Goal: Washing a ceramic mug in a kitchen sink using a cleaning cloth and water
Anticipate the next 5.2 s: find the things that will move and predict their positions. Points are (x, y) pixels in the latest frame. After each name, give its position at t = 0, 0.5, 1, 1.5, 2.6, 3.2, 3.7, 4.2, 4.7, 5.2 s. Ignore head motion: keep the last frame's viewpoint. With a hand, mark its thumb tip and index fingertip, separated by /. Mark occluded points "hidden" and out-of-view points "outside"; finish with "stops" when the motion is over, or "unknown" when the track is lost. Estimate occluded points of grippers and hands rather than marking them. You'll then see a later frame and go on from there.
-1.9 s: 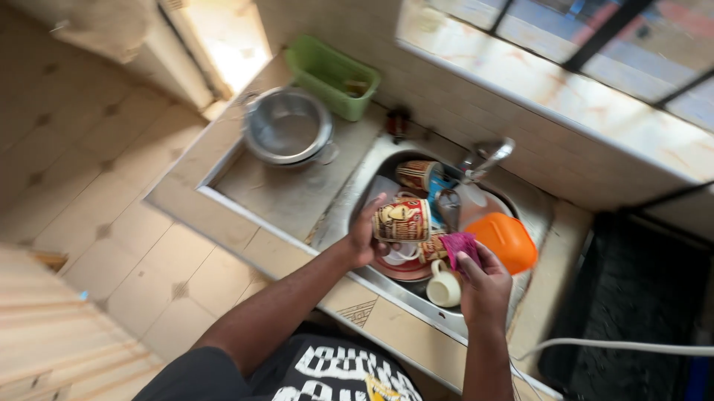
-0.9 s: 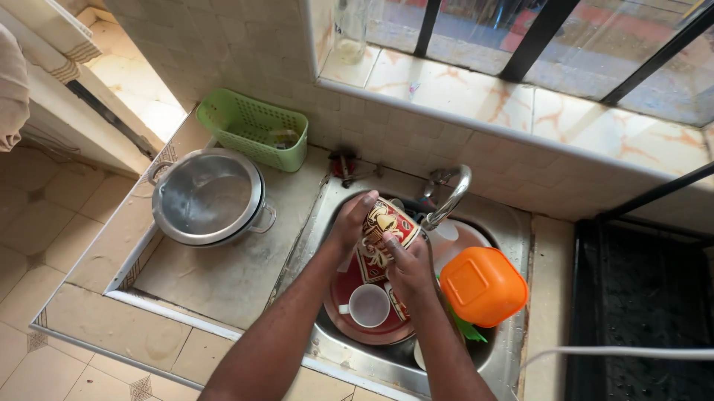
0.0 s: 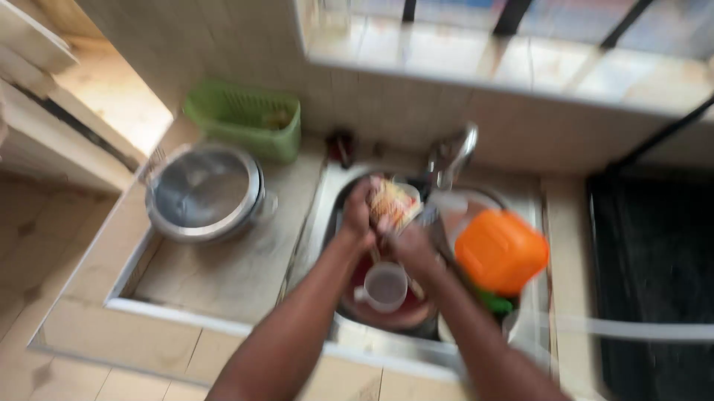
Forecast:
red and cream patterned ceramic mug: (394, 206) (380, 219) (380, 219) (381, 222) (389, 218) (393, 210) (389, 214) (390, 220) (385, 220) (378, 227)
left hand: (382, 174)/(385, 185) (368, 189)/(371, 197) (364, 188)/(367, 191) (365, 190)/(366, 184) (377, 190)/(380, 189) (387, 191)/(379, 181) (388, 195)/(383, 181) (380, 190)/(381, 196) (370, 190)/(378, 188) (376, 198)/(379, 207)
right hand: (379, 219)/(383, 225) (368, 249)/(362, 243) (363, 253)/(360, 253) (381, 229)/(371, 212) (369, 224)/(368, 258) (396, 221)/(390, 224) (396, 217)/(386, 206) (375, 229)/(372, 249) (397, 218)/(383, 206) (369, 255)/(366, 245)

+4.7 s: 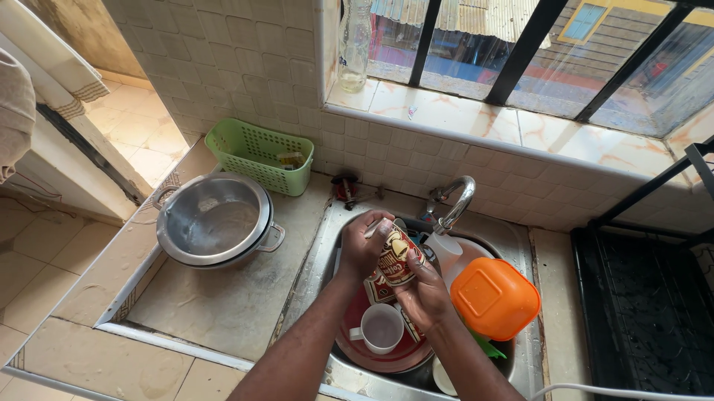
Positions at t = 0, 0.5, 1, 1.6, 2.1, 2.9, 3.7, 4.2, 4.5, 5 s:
left hand: (386, 223)/(393, 221) (389, 231)/(390, 241) (384, 219)/(388, 234) (403, 235)/(389, 233) (395, 229)/(385, 232) (385, 220)/(394, 244) (380, 232)/(384, 238) (384, 223)/(380, 226) (371, 207)/(383, 223) (396, 234)/(392, 228)
right hand: (410, 250)/(395, 239) (381, 287)/(377, 278) (394, 264)/(382, 245) (384, 289)/(383, 281) (387, 265)/(382, 290) (389, 274)/(389, 257) (383, 265)/(382, 284) (394, 260)/(378, 246) (390, 258)/(389, 249) (388, 289)/(376, 270)

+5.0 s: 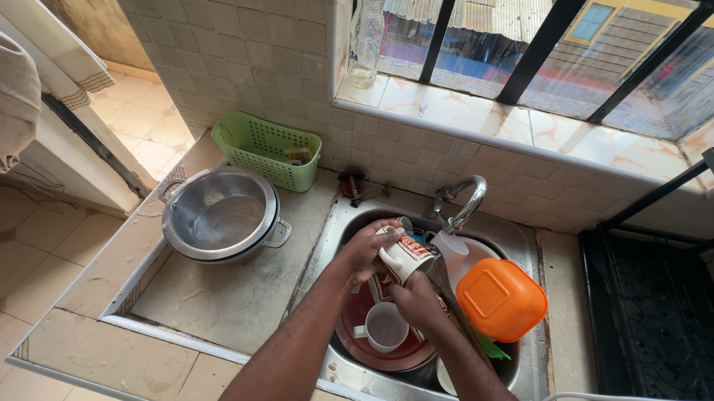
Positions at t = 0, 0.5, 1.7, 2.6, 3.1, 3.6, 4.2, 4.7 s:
left hand: (402, 233)/(398, 227) (403, 223)/(400, 224) (399, 215)/(407, 232) (391, 214)/(396, 219) (406, 233)/(402, 231) (400, 218)/(400, 217) (400, 226)/(402, 241) (392, 226)/(389, 221)
right hand: (393, 288)/(381, 268) (385, 268)/(379, 265) (385, 269)/(400, 260) (407, 253)/(404, 245) (389, 286)/(379, 266) (410, 256)/(405, 247) (387, 282)/(390, 272) (404, 256)/(392, 241)

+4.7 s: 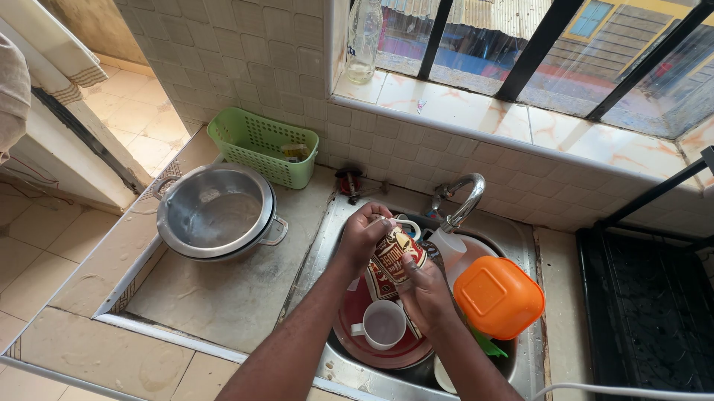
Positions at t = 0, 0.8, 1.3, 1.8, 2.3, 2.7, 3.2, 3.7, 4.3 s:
red and cream patterned ceramic mug: (397, 252) (398, 252) (398, 252) (400, 247) (403, 249) (397, 252) (394, 250) (400, 242) (402, 238)
left hand: (392, 224)/(389, 218) (387, 225)/(397, 226) (400, 223)/(396, 223) (403, 222)/(397, 225) (389, 218)/(398, 236) (391, 222)/(385, 222) (390, 213)/(396, 232) (395, 219)/(390, 209) (382, 204)/(389, 238)
right hand: (404, 254)/(391, 239) (409, 261)/(396, 241) (389, 278)/(387, 269) (396, 258)/(394, 247) (387, 273)/(393, 270) (393, 262)/(384, 243) (384, 275)/(386, 263) (396, 269)/(390, 247) (392, 265)/(395, 253)

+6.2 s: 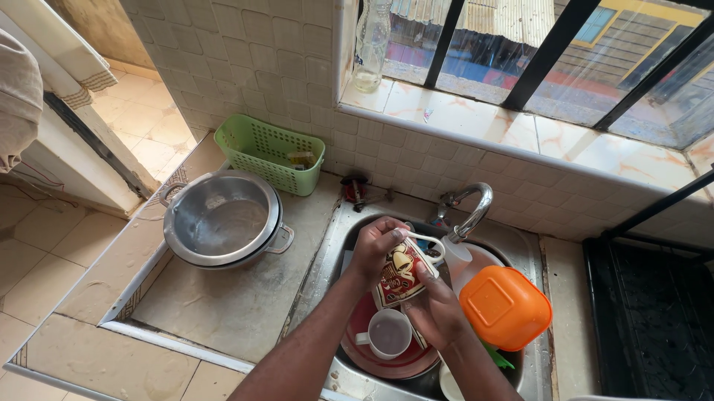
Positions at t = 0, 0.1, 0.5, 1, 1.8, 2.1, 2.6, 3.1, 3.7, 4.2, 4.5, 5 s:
left hand: (404, 233)/(406, 231) (401, 231)/(402, 233) (390, 227)/(392, 234) (402, 230)/(401, 228) (392, 225)/(399, 235) (391, 225)/(398, 235) (399, 222)/(397, 242) (400, 229)/(400, 234) (407, 231)/(403, 230) (394, 228)/(395, 231) (403, 228)/(405, 230) (406, 226)/(405, 238)
right hand: (418, 276)/(402, 257) (404, 294)/(399, 275) (388, 289)/(383, 273) (422, 264)/(405, 250) (389, 294)/(383, 270) (384, 295)/(380, 275) (409, 266)/(400, 250) (389, 291)/(384, 281) (416, 259)/(402, 250) (389, 273)/(390, 288) (422, 262)/(399, 250) (410, 277)/(406, 257)

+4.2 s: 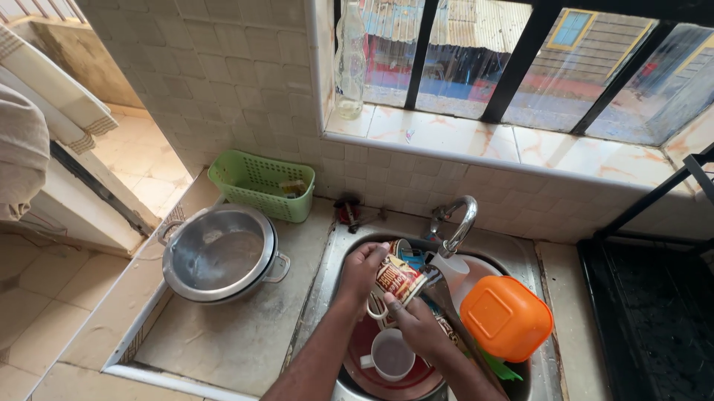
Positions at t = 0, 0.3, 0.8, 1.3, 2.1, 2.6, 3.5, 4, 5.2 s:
red and cream patterned ceramic mug: (399, 280) (402, 284) (407, 275) (407, 276) (391, 291) (388, 280) (408, 271) (424, 276) (408, 257)
pink cleaning cloth: hidden hidden hidden hidden hidden (431, 273) (415, 273) hidden hidden
left hand: (388, 246)/(389, 250) (395, 246)/(397, 248) (398, 244)/(399, 256) (398, 244)/(400, 262) (386, 277)/(402, 265) (377, 268)/(400, 250) (405, 266)/(407, 241) (435, 277)/(432, 248) (420, 257)/(405, 234)
right hand: (387, 292)/(389, 307) (418, 278)/(395, 268) (408, 295)/(403, 275) (389, 298)/(389, 286) (398, 297)/(388, 280) (422, 275)/(427, 266) (426, 284)/(430, 252) (444, 270)/(453, 254) (420, 254)/(430, 235)

